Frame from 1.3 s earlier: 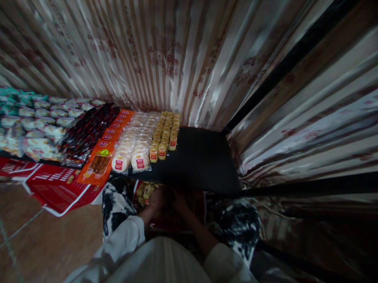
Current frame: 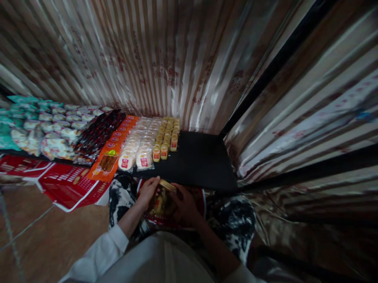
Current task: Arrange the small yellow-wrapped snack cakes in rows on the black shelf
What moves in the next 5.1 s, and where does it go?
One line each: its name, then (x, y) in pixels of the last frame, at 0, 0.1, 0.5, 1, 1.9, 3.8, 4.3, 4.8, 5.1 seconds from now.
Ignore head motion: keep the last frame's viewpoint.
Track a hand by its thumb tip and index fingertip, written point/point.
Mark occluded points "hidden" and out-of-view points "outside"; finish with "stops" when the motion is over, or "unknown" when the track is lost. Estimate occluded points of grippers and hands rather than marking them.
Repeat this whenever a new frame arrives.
yellow-wrapped snack cake: (168, 186) (171, 183) (176, 184) (178, 160) (174, 149) stops
yellow-wrapped snack cake: hidden hidden hidden hidden hidden hidden (170, 187) (176, 166) (175, 155)
left hand: (162, 178)/(162, 184) (164, 178)/(165, 181) (171, 181)/(168, 183) unknown
right hand: (172, 193)/(170, 185) (176, 190)/(174, 185) (183, 184)/(181, 183) (179, 162)/(180, 158) (176, 152)/(178, 146) unknown

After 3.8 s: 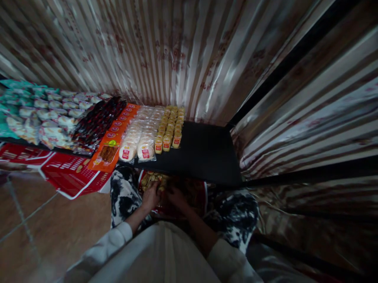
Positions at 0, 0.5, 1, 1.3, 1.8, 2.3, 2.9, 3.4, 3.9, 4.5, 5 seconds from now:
yellow-wrapped snack cake: hidden (173, 180) (179, 159) (178, 148) (176, 144) stops
yellow-wrapped snack cake: hidden hidden hidden hidden hidden hidden hidden hidden hidden (166, 186) (174, 165)
left hand: (158, 191)/(161, 183) (166, 180)/(163, 180) (172, 168)/(172, 163) (171, 163)/(175, 156) (173, 159)/(177, 151) (173, 157)/(177, 148) (172, 176)/(178, 175) (171, 201)/(172, 200) unknown

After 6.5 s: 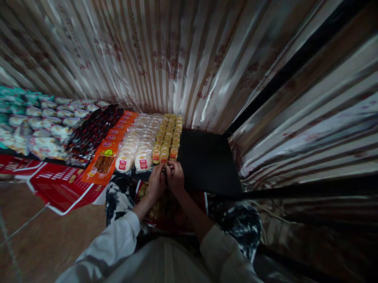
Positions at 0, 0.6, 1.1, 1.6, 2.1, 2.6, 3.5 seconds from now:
yellow-wrapped snack cake: hidden hidden hidden (175, 195) (176, 183) (174, 160) (173, 161)
left hand: (161, 174)/(165, 165) (181, 210)/(186, 210) unknown
right hand: (169, 167)/(167, 165) (201, 201)/(194, 193) (196, 203)/(192, 203) (182, 207)/(179, 206) (179, 193)/(178, 187) (177, 165)/(178, 161) (177, 164)/(178, 162)

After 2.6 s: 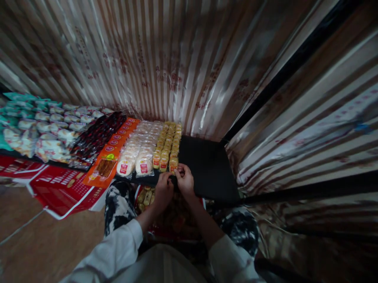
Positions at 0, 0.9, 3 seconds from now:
left hand: (169, 182)/(173, 174) (168, 179)/(173, 171) (159, 210)/(164, 206)
right hand: (176, 170)/(177, 166) (176, 169)/(177, 167) (174, 208)/(170, 203)

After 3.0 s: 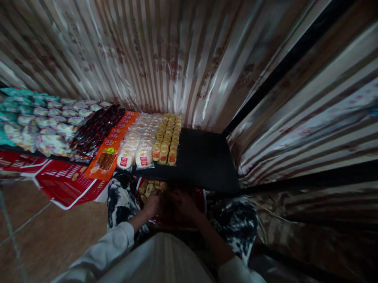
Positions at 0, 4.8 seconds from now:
left hand: (161, 200)/(166, 197) (163, 195)/(169, 186)

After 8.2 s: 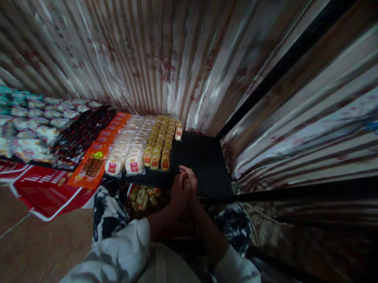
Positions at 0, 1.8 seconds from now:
left hand: (185, 180)/(187, 174) (157, 198)/(158, 194)
right hand: (185, 175)/(179, 168) (167, 199)/(162, 194)

